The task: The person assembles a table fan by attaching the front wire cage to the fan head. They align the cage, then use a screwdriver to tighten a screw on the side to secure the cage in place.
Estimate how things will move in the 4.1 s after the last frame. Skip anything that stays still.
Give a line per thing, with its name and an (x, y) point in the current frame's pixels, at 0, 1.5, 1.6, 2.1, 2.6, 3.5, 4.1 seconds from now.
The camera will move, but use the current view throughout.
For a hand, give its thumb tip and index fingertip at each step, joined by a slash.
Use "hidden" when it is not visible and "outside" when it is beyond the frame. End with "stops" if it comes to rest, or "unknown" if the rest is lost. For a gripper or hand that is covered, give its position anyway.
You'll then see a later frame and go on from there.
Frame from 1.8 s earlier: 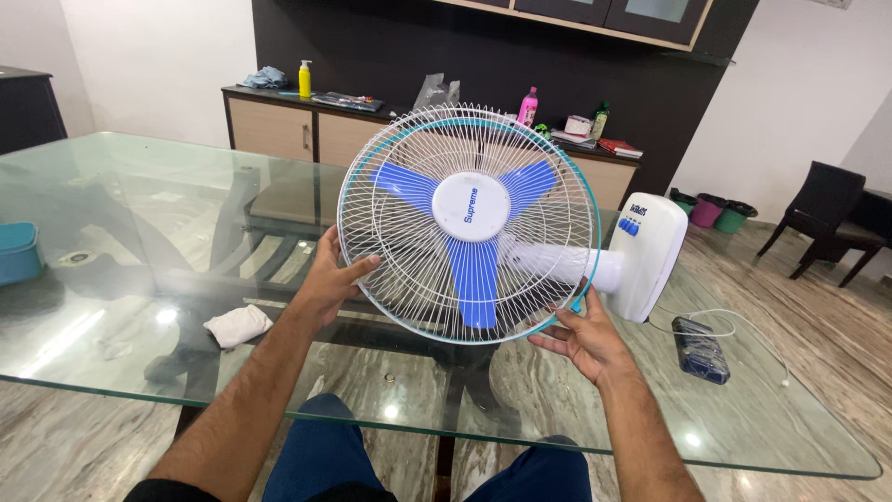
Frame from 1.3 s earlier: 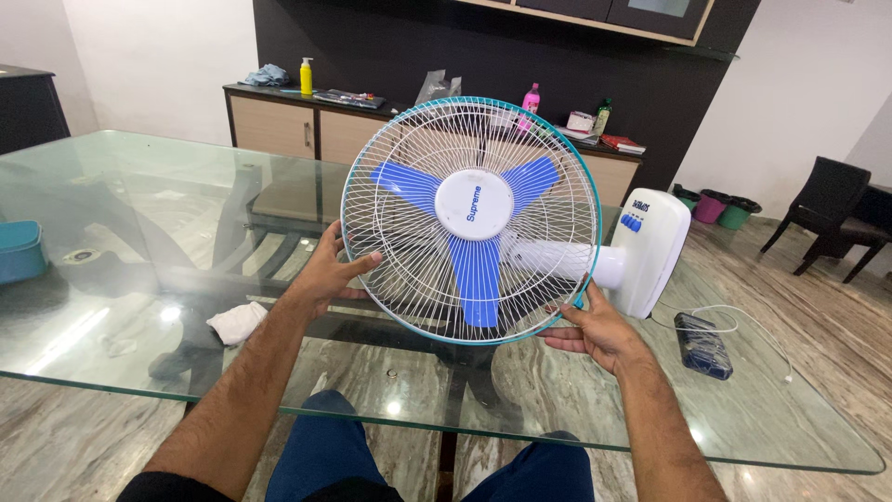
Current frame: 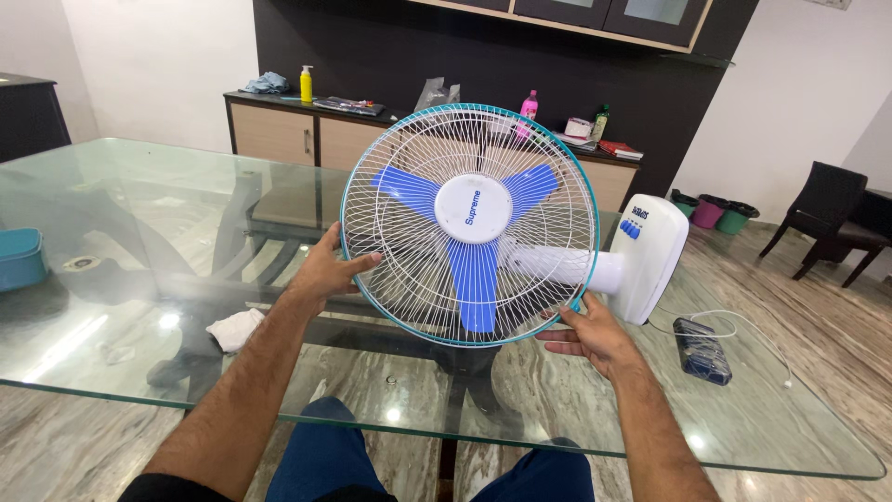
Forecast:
left hand: (378, 258)/(348, 220) (378, 257)/(344, 221) (378, 256)/(344, 219) (377, 252)/(344, 210) (378, 252)/(344, 208) (351, 247)/(350, 220) (362, 254)/(341, 235)
right hand: (563, 306)/(562, 289) (567, 309)/(577, 284) (565, 310)/(574, 283) (563, 310)/(572, 284) (564, 307)/(572, 285) (572, 305)/(579, 285) (571, 302)/(581, 283)

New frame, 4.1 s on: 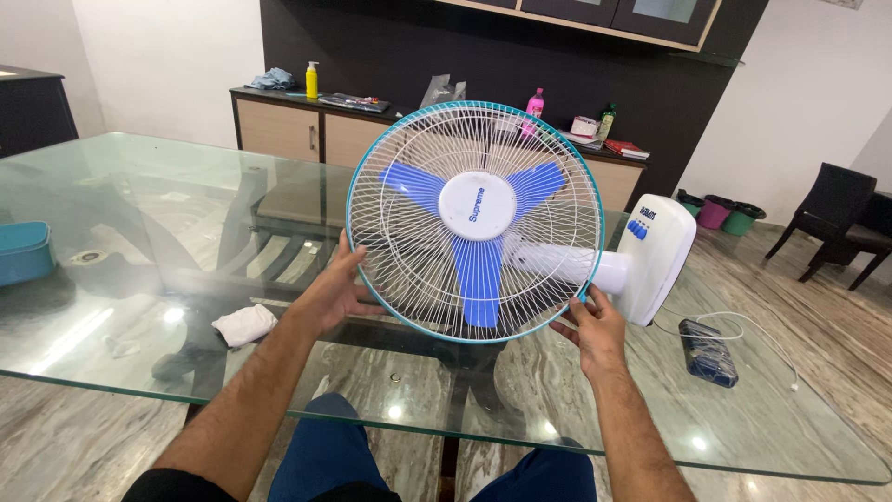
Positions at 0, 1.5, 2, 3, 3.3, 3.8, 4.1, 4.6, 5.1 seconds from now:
white table fan with blue blades: (544, 259) (544, 247) (544, 249) (545, 251) (542, 248) (538, 245) (526, 242) (521, 232) (519, 240)
white front wire cage: (477, 212) (484, 207) (484, 203) (488, 198) (483, 195) (484, 183) (480, 178) stops
teal plastic cage ring: (542, 325) (536, 327) (533, 323) (530, 315) (524, 312) (513, 290) (497, 262) (492, 240) (487, 234)
left hand: (362, 253)/(341, 234) (389, 292)/(374, 252) (390, 287)/(386, 272) (399, 280)/(405, 286) (395, 273)/(402, 286) (406, 266)/(406, 262) (414, 236)/(420, 250) (413, 207)/(415, 215) (420, 207)/(424, 216)
right hand: (572, 301)/(582, 282) (553, 313)/(542, 303) (562, 306)/(546, 298) (562, 300)/(550, 293) (552, 299)/(547, 288) (555, 283)/(555, 279) (548, 254)/(542, 257) (538, 236)/(532, 240) (543, 232)/(537, 240)

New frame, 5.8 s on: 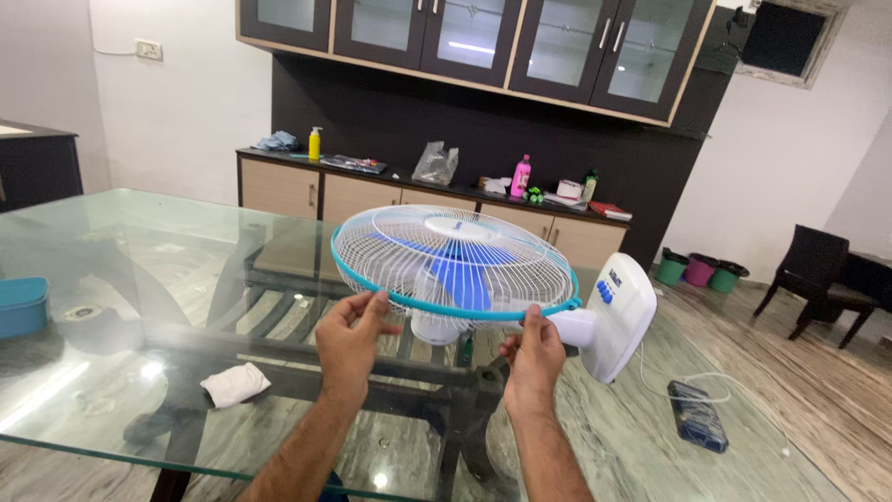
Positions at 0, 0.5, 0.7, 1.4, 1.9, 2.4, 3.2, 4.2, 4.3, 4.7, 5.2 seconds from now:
white front wire cage: (456, 243) (448, 242) (450, 244) (449, 240) (426, 254) (451, 252) stops
teal plastic cage ring: (463, 314) (456, 313) (454, 312) (452, 315) (413, 336) (448, 316) (448, 366) (449, 405) stops
left hand: (381, 297)/(383, 297) (363, 259)/(320, 247) (359, 240)/(332, 228) (366, 235)/(334, 224) (323, 254)/(296, 246) (358, 238)/(334, 229) (360, 259)/(334, 227) (359, 251)/(336, 233) (357, 254)/(334, 236) (357, 254)/(338, 233) (352, 249)/(335, 236)
right hand: (536, 310)/(523, 320) (520, 301)/(570, 309) (519, 301)/(571, 274) (520, 307)/(559, 262) (500, 325)/(540, 268) (526, 315)/(562, 268) (524, 319)/(560, 265) (523, 324)/(551, 271) (524, 321)/(552, 270) stops

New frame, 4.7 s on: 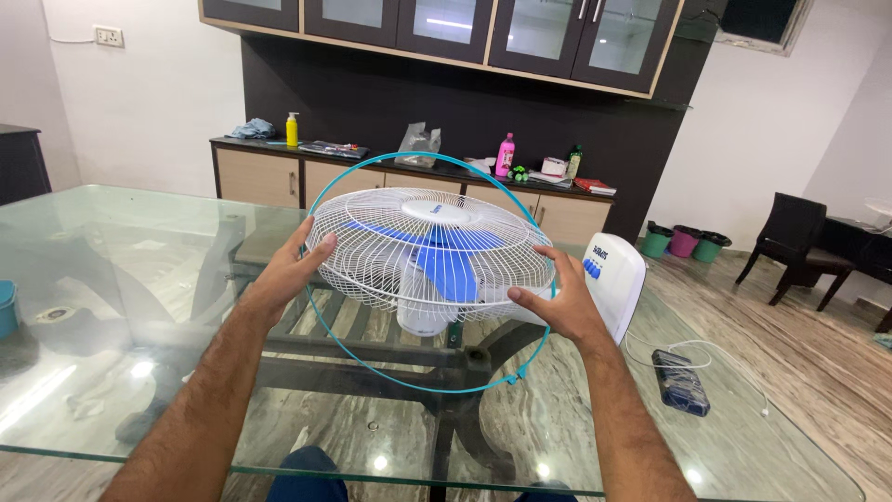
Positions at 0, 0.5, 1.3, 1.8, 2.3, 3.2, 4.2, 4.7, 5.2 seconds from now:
left hand: (331, 239)/(311, 218) (327, 233)/(309, 222) (327, 230)/(309, 220) (327, 228)/(311, 219) (329, 232)/(313, 219) (331, 233)/(311, 219) (329, 238)/(314, 222) (329, 238)/(313, 223) (307, 242)/(291, 216)
right hand: (511, 295)/(537, 251) (510, 293)/(538, 250) (511, 291)/(537, 250) (507, 291)/(532, 250) (503, 293)/(518, 247) (507, 290)/(521, 246) (509, 293)/(522, 251) (508, 292)/(522, 248) (564, 326)/(573, 324)

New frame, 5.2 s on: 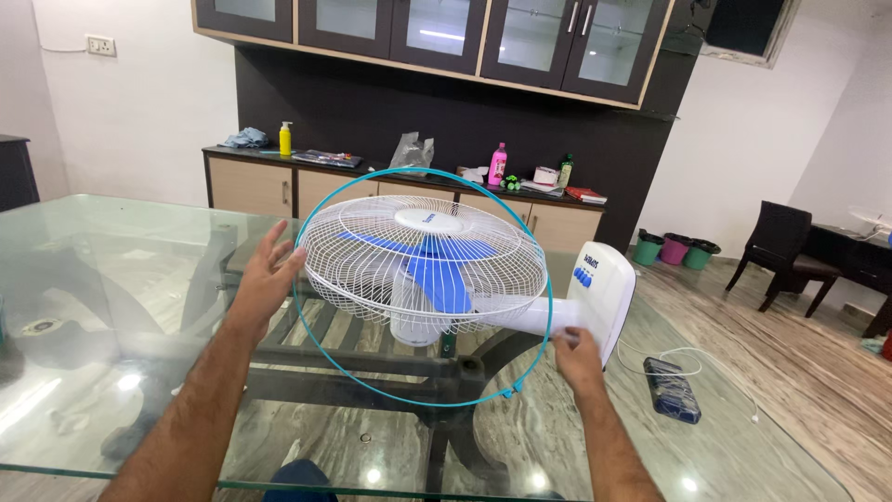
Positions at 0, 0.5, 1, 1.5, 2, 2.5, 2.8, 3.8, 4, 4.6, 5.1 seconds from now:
teal plastic cage ring: (432, 404) (434, 394) (432, 315) (431, 278) (430, 275) (430, 301) (430, 308) (428, 320) stops
left hand: (300, 250)/(284, 224) (294, 261)/(290, 243) (292, 230)/(285, 224) (301, 218)/(298, 220) (302, 211)/(301, 208) (302, 223)/(296, 218) (300, 227)/(296, 222) (299, 238)/(300, 233) (297, 239)/(286, 232) (290, 238)/(294, 233) (291, 243)/(302, 247)
right hand: (556, 332)/(565, 330) (548, 321)/(547, 310) (569, 259)/(570, 265) (562, 254)/(555, 259) (562, 257)/(555, 254) (556, 274)/(555, 266) (553, 277)/(553, 270) (550, 280)/(551, 271) (551, 280)/(553, 271) (553, 281)/(544, 269) (553, 282)/(544, 275)

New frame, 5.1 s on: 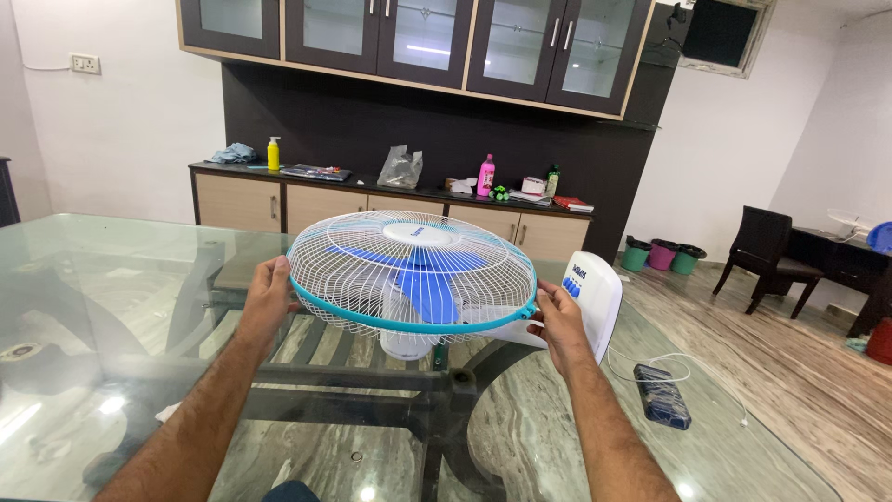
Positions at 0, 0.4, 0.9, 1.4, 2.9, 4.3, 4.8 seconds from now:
left hand: (280, 260)/(291, 263) (284, 260)/(285, 255) (283, 259)/(288, 254) (281, 260)/(285, 256) (279, 263)/(288, 261) (384, 351)/(386, 362) (470, 327)/(486, 347)

